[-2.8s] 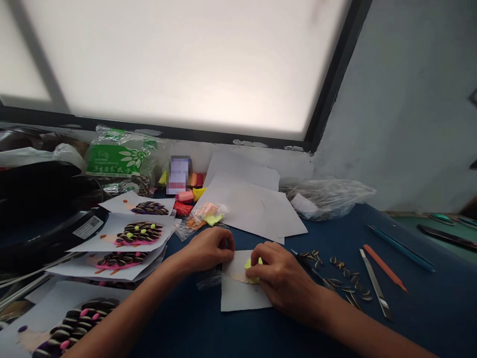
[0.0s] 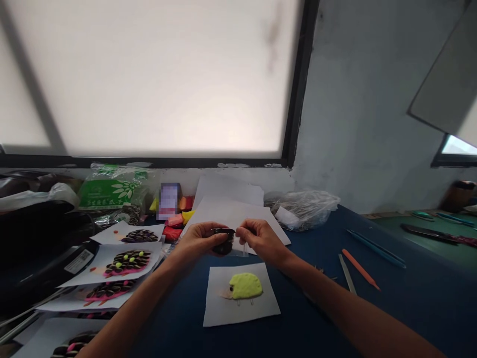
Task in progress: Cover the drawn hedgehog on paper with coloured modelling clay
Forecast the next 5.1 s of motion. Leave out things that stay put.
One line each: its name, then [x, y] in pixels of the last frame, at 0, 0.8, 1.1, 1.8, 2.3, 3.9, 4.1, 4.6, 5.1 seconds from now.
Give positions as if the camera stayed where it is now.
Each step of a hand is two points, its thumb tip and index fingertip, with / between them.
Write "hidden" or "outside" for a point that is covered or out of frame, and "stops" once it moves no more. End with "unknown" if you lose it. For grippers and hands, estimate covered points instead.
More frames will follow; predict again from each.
small bag of black clay: [226, 242] [225, 244] [226, 245] [219, 234] hidden [200, 247] hidden hidden hidden
small bag of orange-brown clay: [179, 247] [179, 247] [179, 247] hidden hidden [192, 238] [201, 242] [212, 240] [212, 241]
left hand: [234, 235]/[232, 231] [230, 246]/[228, 248] [229, 254]/[231, 248] [226, 238]/[223, 237] [199, 216]/[206, 211] [193, 248]/[195, 245] [201, 234]/[202, 233] [220, 229]/[216, 230] [221, 231]/[215, 229]
right hand: [235, 229]/[239, 241] [234, 234]/[238, 248] [233, 236]/[230, 238] [224, 228]/[224, 233] unknown

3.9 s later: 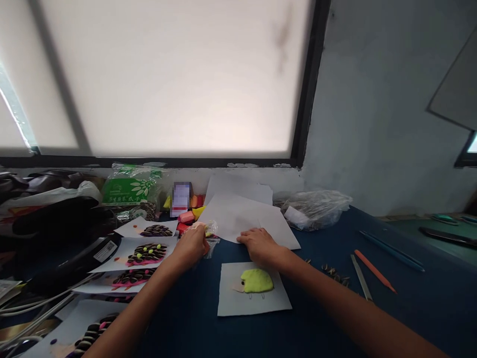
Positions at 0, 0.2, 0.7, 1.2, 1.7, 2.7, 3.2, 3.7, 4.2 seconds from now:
small bag of orange-brown clay: [204, 235] [213, 239] [224, 236] [225, 237] [229, 240] stops
left hand: [205, 244]/[207, 241] [213, 231]/[214, 230] [232, 226]/[228, 228] [233, 227]/[227, 226] [238, 232]/[228, 234] [238, 230]/[236, 239] [239, 232]/[233, 235] [241, 240]/[233, 234] [238, 244]/[234, 232]
right hand: [236, 249]/[234, 240] [238, 240]/[233, 236] [235, 230]/[240, 239] [234, 234]/[237, 241] [236, 228]/[237, 240] [239, 238]/[241, 236] [239, 237]/[237, 239] [236, 236]/[241, 238] [239, 239]/[238, 240]

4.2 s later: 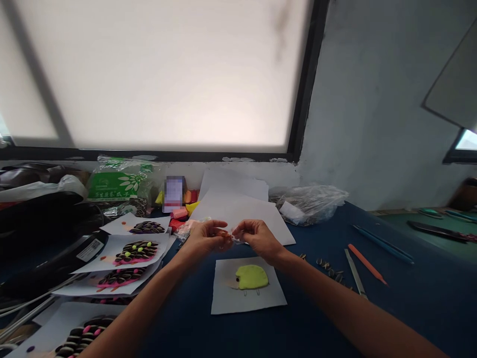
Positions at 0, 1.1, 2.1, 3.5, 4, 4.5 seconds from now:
small bag of orange-brown clay: [226, 239] [225, 239] [225, 243] [219, 242] stops
tiny orange-brown clay ball: hidden hidden hidden [230, 231] [237, 225] [241, 229]
left hand: [233, 240]/[229, 228] [235, 230]/[231, 232] unknown
right hand: [235, 235]/[233, 236] [233, 234]/[233, 233] [226, 238]/[229, 240] [228, 232]/[228, 235] [237, 221]/[238, 224] [240, 229]/[237, 229]

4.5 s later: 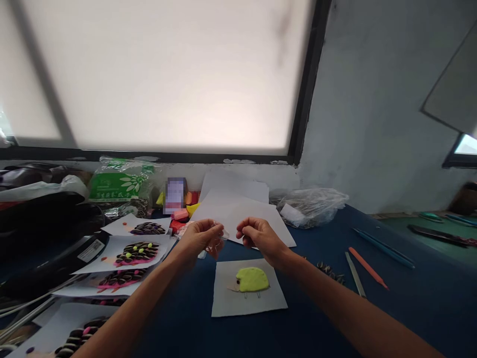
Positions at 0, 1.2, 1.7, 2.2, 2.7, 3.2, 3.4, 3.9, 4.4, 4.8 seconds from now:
small bag of orange-brown clay: [217, 243] [218, 249] [216, 250] [202, 242] [174, 251] stops
tiny orange-brown clay ball: [241, 231] hidden hidden hidden [230, 239] [241, 239] [241, 242] hidden hidden hidden
left hand: [229, 222]/[221, 233] [237, 225]/[226, 236] [233, 221]/[224, 232] [204, 238]/[209, 236] [229, 231]/[229, 237] [247, 236]/[244, 246] [244, 237]/[237, 243] [243, 228]/[249, 245] [237, 220]/[252, 243] [238, 220]/[251, 243]
right hand: [240, 230]/[237, 230] [226, 237]/[233, 245] [225, 238]/[234, 245] [226, 238]/[233, 245] [230, 242]/[230, 243] [232, 240]/[242, 242] [230, 245]/[240, 240] [234, 238]/[238, 227] [235, 246]/[236, 222] [235, 245]/[235, 221]

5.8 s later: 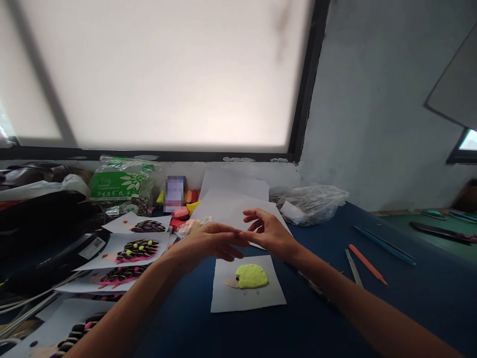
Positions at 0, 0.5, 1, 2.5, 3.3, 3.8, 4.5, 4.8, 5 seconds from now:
tiny orange-brown clay ball: [241, 234] [241, 227] [236, 234] [220, 274] [219, 275] [221, 279] stops
left hand: [245, 232]/[250, 238] [241, 227]/[239, 238] [240, 235]/[238, 251] [217, 270]/[220, 266] stops
right hand: [237, 233]/[241, 214] [239, 226]/[239, 229] [234, 234]/[236, 238] [223, 275]/[218, 277] [224, 275]/[221, 284] [243, 275]/[220, 274] [236, 282]/[218, 274] [235, 287]/[221, 282] [234, 287]/[220, 278]

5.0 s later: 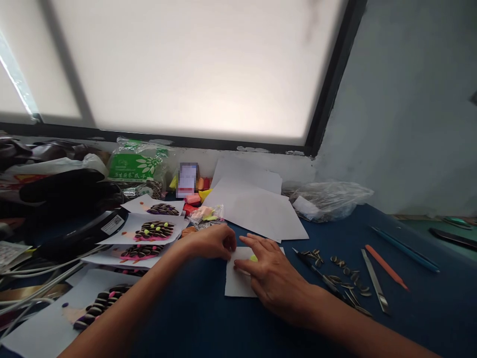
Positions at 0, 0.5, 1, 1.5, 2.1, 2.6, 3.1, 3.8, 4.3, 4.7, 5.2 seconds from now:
paper with yellow clay hedgehog: [254, 271] [254, 271] [254, 271] [261, 272] [261, 269] [261, 269] [261, 269] [257, 277] [257, 278] [260, 272] [271, 254]
left hand: [229, 258]/[233, 254] [227, 258]/[232, 254] [226, 256]/[234, 249] [224, 251]/[227, 253] [220, 239]/[228, 238] [232, 233]/[234, 236] [230, 223]/[232, 226] [253, 248]/[258, 253] [254, 249]/[258, 255] [257, 240]/[257, 248] [269, 227]/[271, 240]
right hand: [248, 276]/[233, 266] [252, 277]/[233, 267] [278, 251]/[259, 240] [276, 249]/[265, 252] [282, 247]/[260, 235] [268, 338]/[257, 333] [254, 325]/[261, 346] [290, 291]/[284, 298] [293, 281]/[282, 285] [298, 271]/[287, 251] [294, 266]/[284, 272]

